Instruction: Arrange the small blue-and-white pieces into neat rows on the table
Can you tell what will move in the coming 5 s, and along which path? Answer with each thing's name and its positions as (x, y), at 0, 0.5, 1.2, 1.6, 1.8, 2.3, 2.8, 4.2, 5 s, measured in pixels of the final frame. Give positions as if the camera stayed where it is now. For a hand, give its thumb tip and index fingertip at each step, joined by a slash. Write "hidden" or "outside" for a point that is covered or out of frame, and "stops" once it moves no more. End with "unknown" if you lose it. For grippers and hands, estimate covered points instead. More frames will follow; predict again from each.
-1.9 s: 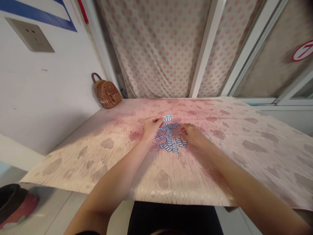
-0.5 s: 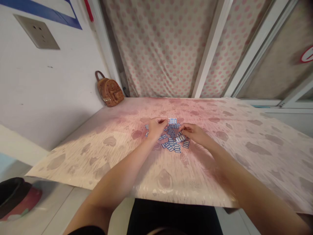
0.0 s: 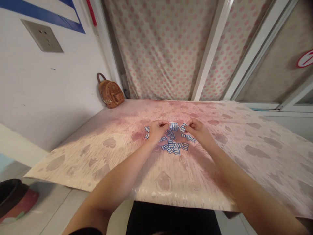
stack of blue-and-white striped pieces: (173, 125) (176, 128) (178, 129) (178, 129) (178, 129) (179, 128) (179, 125) (171, 113) (170, 113)
left hand: (169, 124)/(171, 125) (172, 126)/(172, 127) (175, 127)/(176, 129) (177, 128)/(179, 130) (177, 128)/(179, 130) (176, 126)/(177, 128) (175, 125)/(175, 126) (169, 114)/(167, 113) unknown
right hand: (183, 127)/(187, 127) (184, 127)/(184, 128) (184, 129)/(181, 123) (182, 129)/(179, 123) (182, 129)/(178, 123) (178, 131)/(175, 126) (180, 128)/(179, 127) (193, 121)/(189, 121) (193, 121)/(190, 122)

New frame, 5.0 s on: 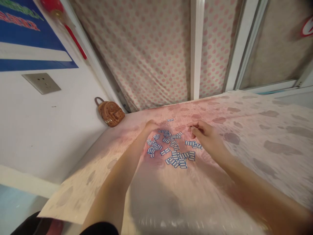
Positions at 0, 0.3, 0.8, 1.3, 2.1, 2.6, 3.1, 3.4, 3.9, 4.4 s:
stack of blue-and-white striped pieces: hidden hidden hidden (177, 137) (188, 126) (187, 126) (186, 128) stops
right hand: (192, 127)/(189, 128) (193, 127)/(191, 128) (183, 135)/(182, 135) (180, 136)/(183, 138) (192, 126)/(194, 128) (193, 127)/(194, 128) (189, 129)/(192, 130) (189, 129)/(192, 130) (188, 131)/(191, 132) (187, 132)/(189, 134)

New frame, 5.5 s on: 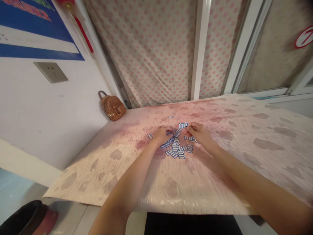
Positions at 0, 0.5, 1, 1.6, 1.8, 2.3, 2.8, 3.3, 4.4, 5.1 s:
stack of blue-and-white striped pieces: (183, 125) (183, 125) (183, 125) (182, 126) (182, 126) (180, 127) (178, 131) (180, 128) stops
left hand: (172, 135)/(173, 133) (170, 130)/(171, 129) (170, 125)/(168, 126) (174, 127)/(174, 128) (173, 128)/(173, 128) (173, 128)/(174, 128) (176, 130)/(177, 125) (180, 129)/(178, 131) (177, 128)/(177, 129) (178, 126)/(178, 129)
right hand: (185, 127)/(187, 131) (186, 128)/(187, 131) (186, 127)/(187, 132) (185, 126)/(186, 133) (186, 126)/(187, 132) (184, 128)/(186, 130) (181, 132)/(183, 133) (184, 129)/(187, 131) (182, 132)/(177, 126) (183, 128)/(184, 133)

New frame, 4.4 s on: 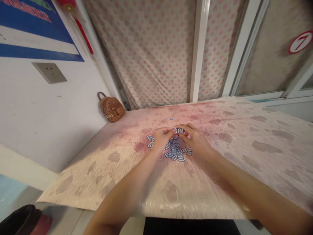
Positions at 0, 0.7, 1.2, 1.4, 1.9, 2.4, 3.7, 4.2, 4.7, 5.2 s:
stack of blue-and-white striped pieces: (179, 131) (179, 130) (180, 130) (180, 130) (165, 122) (164, 122) (174, 129) (179, 132) stops
blue-and-white striped piece: hidden hidden hidden hidden hidden (187, 139) (181, 132) hidden hidden hidden
left hand: (177, 130)/(176, 131) (177, 128)/(178, 130) (176, 127)/(177, 130) (178, 128)/(178, 130) (163, 121)/(163, 124) (161, 122)/(162, 123) (170, 129)/(172, 130) (176, 131)/(178, 133) (177, 132)/(179, 133) (175, 130)/(176, 131)
right hand: (181, 134)/(176, 128) (182, 130)/(183, 135) (181, 130)/(183, 135) (181, 130)/(183, 135) (194, 136)/(192, 137) (189, 141)/(186, 137) (184, 130)/(185, 132) (183, 131)/(185, 135) (183, 131)/(184, 134) (180, 135)/(176, 129)

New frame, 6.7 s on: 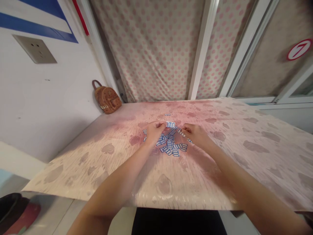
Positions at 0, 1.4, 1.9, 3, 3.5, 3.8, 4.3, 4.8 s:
stack of blue-and-white striped pieces: (170, 125) (177, 128) (179, 129) (176, 126) stops
left hand: (167, 123)/(169, 125) (176, 127)/(176, 129) (175, 127)/(176, 129) (173, 125)/(174, 126) stops
right hand: (182, 132)/(183, 135) (181, 129)/(180, 129) (177, 131)/(175, 124) (180, 129)/(176, 124) (179, 129)/(176, 125) (178, 128)/(178, 125) (179, 125)/(182, 131) (179, 126)/(181, 131)

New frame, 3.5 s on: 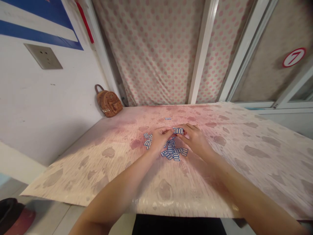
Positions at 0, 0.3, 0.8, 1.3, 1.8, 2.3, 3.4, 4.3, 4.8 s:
right hand: (179, 133)/(177, 129) (179, 133)/(178, 130) (180, 129)/(182, 135) (180, 130)/(181, 136) (179, 134)/(177, 127) (179, 134)/(175, 131) (178, 136)/(175, 131) (180, 132)/(180, 137) (180, 131)/(181, 136)

